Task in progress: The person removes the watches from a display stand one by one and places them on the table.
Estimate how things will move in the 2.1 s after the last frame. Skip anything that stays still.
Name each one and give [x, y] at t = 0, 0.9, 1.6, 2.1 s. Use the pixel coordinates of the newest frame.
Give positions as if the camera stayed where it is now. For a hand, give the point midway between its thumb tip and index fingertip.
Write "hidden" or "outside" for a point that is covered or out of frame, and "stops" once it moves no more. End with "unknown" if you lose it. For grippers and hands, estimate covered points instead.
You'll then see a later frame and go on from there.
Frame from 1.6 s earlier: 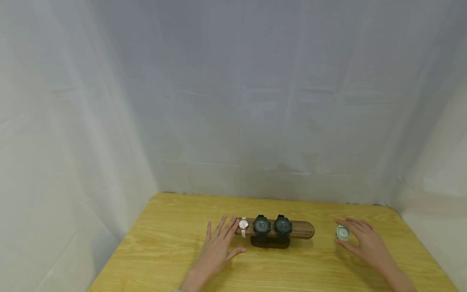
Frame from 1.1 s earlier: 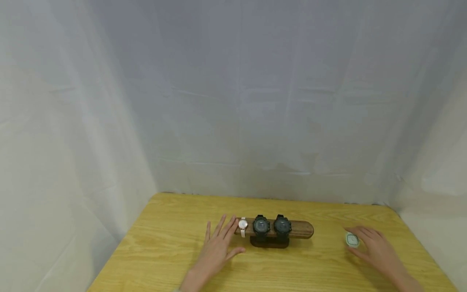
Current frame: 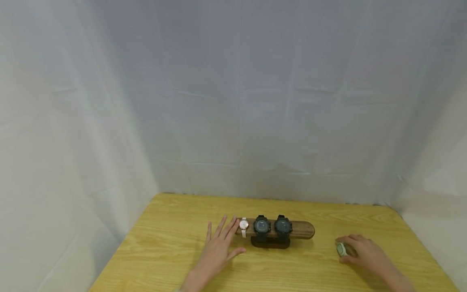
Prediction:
right hand: [327, 247] [326, 242] [318, 225] [292, 219]

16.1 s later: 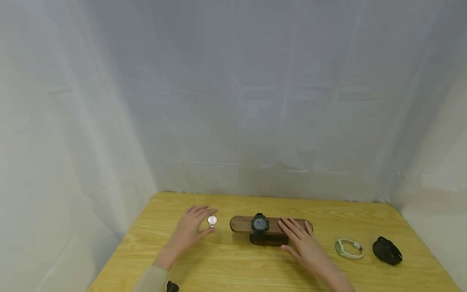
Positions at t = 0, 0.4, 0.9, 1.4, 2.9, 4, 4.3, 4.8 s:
small white and rose gold watch: [212, 221] [199, 221] [188, 225] [188, 232] [197, 235] [191, 236] stops
left hand: [211, 218] [198, 218] [188, 223] [186, 231] [195, 232] [225, 212] [242, 215] [255, 221]

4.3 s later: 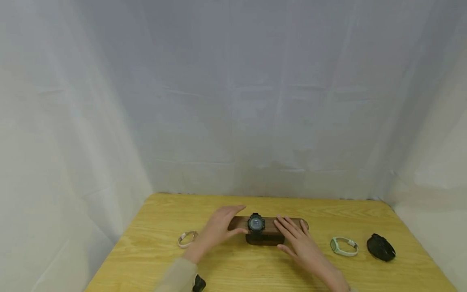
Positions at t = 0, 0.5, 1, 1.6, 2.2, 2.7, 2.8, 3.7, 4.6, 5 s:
black sports watch: [255, 224] [256, 224] [255, 224] [251, 224] [246, 224] [241, 223] [240, 223] [228, 223] [211, 220] [202, 220]
left hand: [240, 216] [252, 221] [253, 222] [248, 222] [243, 221] [238, 221] [237, 221] [226, 221] [210, 217] [200, 217]

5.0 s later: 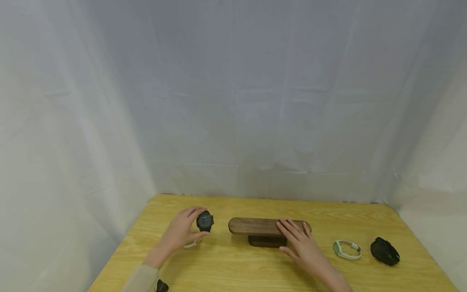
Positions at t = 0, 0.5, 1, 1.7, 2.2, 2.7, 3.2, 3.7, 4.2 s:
black sports watch: [205, 221] [189, 222] [174, 225] [165, 237] [168, 237] stops
left hand: [203, 219] [188, 220] [174, 222] [165, 234] [168, 233] stops

